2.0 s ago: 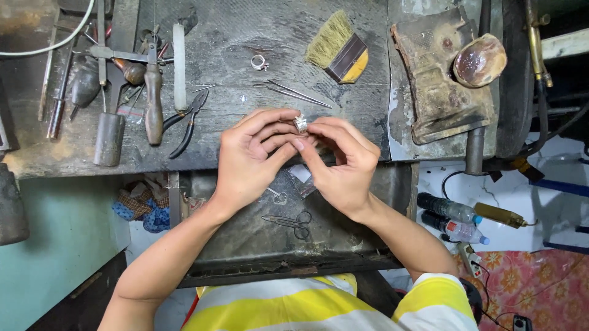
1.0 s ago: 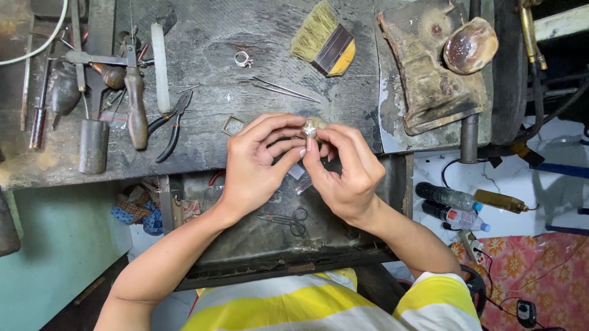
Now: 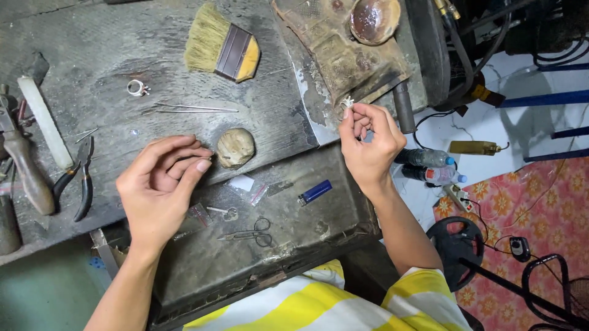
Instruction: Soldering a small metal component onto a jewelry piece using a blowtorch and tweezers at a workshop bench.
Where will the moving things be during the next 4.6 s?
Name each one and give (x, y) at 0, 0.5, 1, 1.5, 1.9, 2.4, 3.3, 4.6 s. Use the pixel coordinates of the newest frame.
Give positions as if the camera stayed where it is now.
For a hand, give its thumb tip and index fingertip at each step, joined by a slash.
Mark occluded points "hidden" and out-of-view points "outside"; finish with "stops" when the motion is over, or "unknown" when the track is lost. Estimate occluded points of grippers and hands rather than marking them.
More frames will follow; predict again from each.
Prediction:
brass blowtorch: (442, 6) (442, 6) (442, 6) (442, 6) (442, 6) (442, 6) (442, 6) (346, 127)
left hand: (206, 162)/(191, 138) (205, 162)/(190, 140) (205, 162)/(193, 141) (206, 162)/(193, 142) (206, 162)/(195, 142) (205, 162)/(195, 144) (236, 215)/(207, 225) (436, 208)/(435, 200)
right hand: (354, 108)/(356, 107) (352, 105)/(356, 105) (353, 105)/(357, 104) (353, 105)/(356, 104) (353, 106)/(357, 104) (363, 107)/(364, 103) (465, 119)/(462, 113) (514, 161)/(588, 148)

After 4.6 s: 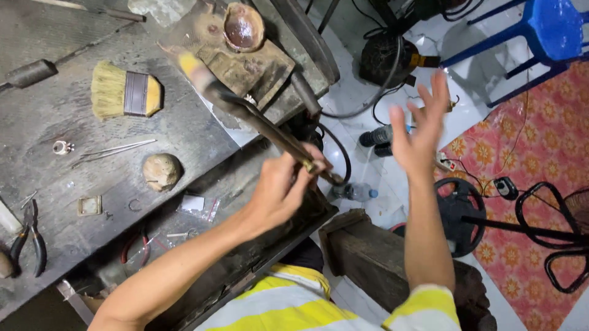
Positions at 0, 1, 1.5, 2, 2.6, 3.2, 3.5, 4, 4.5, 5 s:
brass blowtorch: (262, 126) (230, 81) (226, 84) (228, 84) (229, 85) (224, 90) (236, 78) (284, 61) (281, 82) (312, 83)
blue lighter: (264, 192) (264, 192) (264, 192) (264, 192) (264, 192) (264, 192) (264, 192) (264, 192) (264, 192) (322, 168)
left hand: (319, 164)/(321, 158) (284, 117)/(283, 113) (281, 119)/(278, 115) (284, 121)/(279, 114) (284, 121)/(281, 114) (285, 121)/(281, 117) (292, 114)/(290, 106) (311, 100)/(312, 90) (314, 125)/(318, 101) (320, 150)/(296, 112)
right hand: (396, 106)/(442, 76) (319, 152)/(315, 151) (323, 152)/(318, 153) (325, 153)/(321, 155) (324, 156)/(320, 156) (321, 148)/(318, 149) (321, 146)/(322, 139) (319, 152)/(318, 159) (299, 214)/(294, 206) (273, 216)/(255, 205)

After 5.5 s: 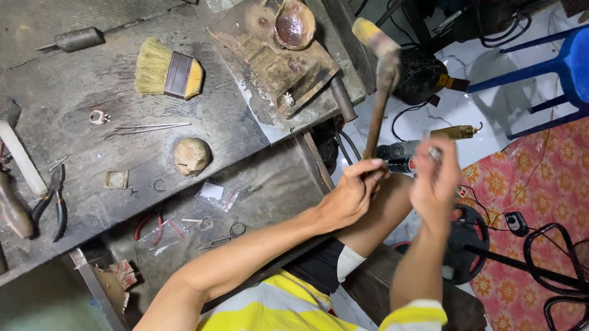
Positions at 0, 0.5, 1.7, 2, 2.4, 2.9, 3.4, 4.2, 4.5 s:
brass blowtorch: (379, 110) (375, 122) (335, 134) (335, 131) (334, 144) (336, 150) (337, 149) (324, 154) (329, 149)
blue lighter: (434, 156) (364, 90) (299, 168) (279, 162) stops
left hand: (373, 177)/(376, 163) (367, 186)/(371, 173) (355, 190)/(352, 181) (358, 188)/(354, 174) (352, 215)/(355, 182) (266, 235)/(287, 215) (238, 215)/(260, 197) (222, 213)/(251, 202) (258, 291)/(274, 250)
right hand: (423, 153)/(417, 149) (364, 87)/(362, 90) (336, 161)/(318, 155) (349, 198)/(352, 177) (363, 177)/(361, 174) (362, 188)/(370, 183) (357, 189)/(366, 185) (345, 199)/(358, 198) (350, 194)/(355, 193)

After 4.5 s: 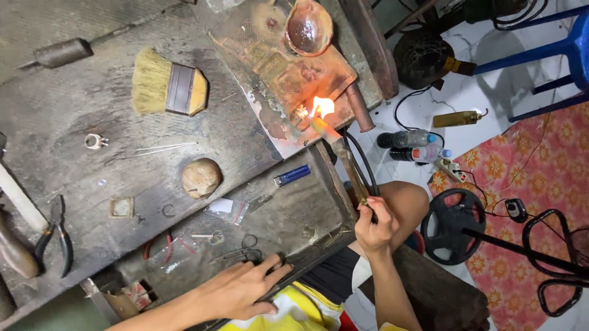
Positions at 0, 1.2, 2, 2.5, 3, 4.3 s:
brass blowtorch: (342, 158) (343, 161) (343, 162) (343, 163) (352, 162) (367, 149)
left hand: (277, 310)/(289, 265) (281, 285)/(287, 265) (238, 244)/(244, 228) stops
right hand: (366, 206)/(371, 205) (365, 213)/(371, 207) (365, 213)/(369, 208) (364, 215)/(369, 209) (367, 214)/(375, 206) (387, 202)/(391, 194)

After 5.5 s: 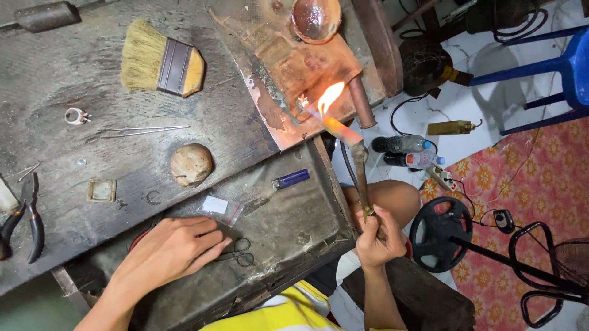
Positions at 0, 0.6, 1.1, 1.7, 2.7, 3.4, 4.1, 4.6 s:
left hand: (229, 244)/(209, 248) (227, 240)/(207, 240) (207, 241)/(230, 227) (208, 241)/(230, 225) (187, 244)/(239, 224) (190, 244)/(240, 218) (191, 246)/(236, 220) (196, 243)/(236, 219)

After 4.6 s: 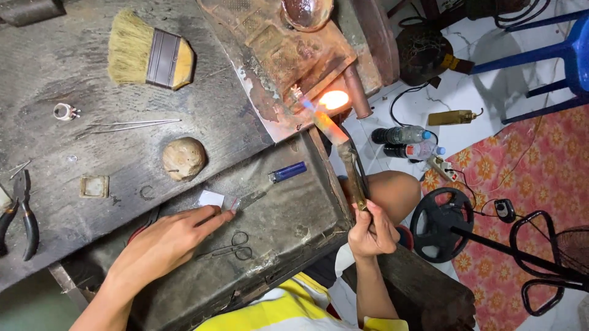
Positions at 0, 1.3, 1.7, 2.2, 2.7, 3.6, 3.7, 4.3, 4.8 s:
left hand: (192, 239)/(231, 214) (311, 321)/(274, 313) outside (223, 224)/(260, 212) (241, 235)/(232, 231) (231, 224)/(230, 218) stops

